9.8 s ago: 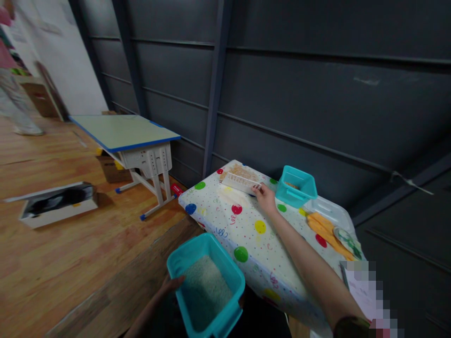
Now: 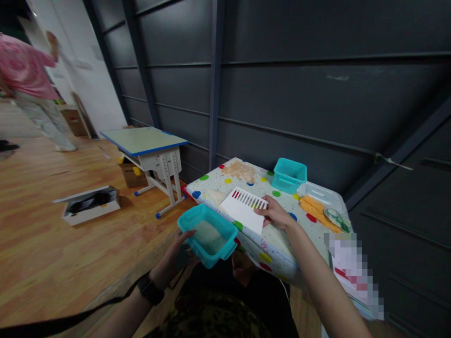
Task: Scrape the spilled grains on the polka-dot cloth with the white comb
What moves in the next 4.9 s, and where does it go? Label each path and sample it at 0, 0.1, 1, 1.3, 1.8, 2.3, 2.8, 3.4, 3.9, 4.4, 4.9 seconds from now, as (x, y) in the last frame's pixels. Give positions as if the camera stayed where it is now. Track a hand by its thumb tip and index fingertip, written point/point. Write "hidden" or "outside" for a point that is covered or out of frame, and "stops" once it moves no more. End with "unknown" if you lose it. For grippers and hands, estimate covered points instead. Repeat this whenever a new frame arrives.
white plastic comb: (244, 207) (243, 207) (242, 207) (248, 202) (248, 200) (239, 207) (249, 195) (245, 194) (241, 200) (236, 203) (240, 200)
right hand: (253, 211)/(261, 203) (252, 212)/(260, 204) (251, 210)/(258, 204) (256, 204)/(264, 199) (256, 202)/(263, 198) (247, 208)/(255, 203) (255, 197)/(264, 196) (252, 196)/(259, 194) (248, 201)/(254, 198) stops

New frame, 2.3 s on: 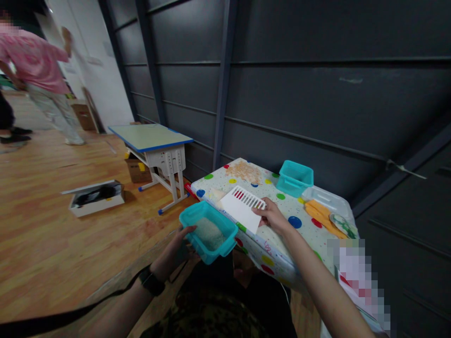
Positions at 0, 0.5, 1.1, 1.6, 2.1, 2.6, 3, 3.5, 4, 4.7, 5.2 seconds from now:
white plastic comb: (243, 207) (254, 197) (250, 195) (245, 201) (240, 204) (244, 201) (236, 206) (236, 206) (247, 191) (235, 200) (234, 203)
right hand: (251, 209)/(259, 205) (260, 199)/(269, 198) (257, 198)/(264, 196) (252, 203)/(258, 200) (251, 204)/(255, 201) (252, 201)/(258, 199) (248, 205)/(251, 202) (247, 205)/(250, 203) (254, 191)/(259, 190) (245, 199)/(249, 196) (244, 201)/(250, 200)

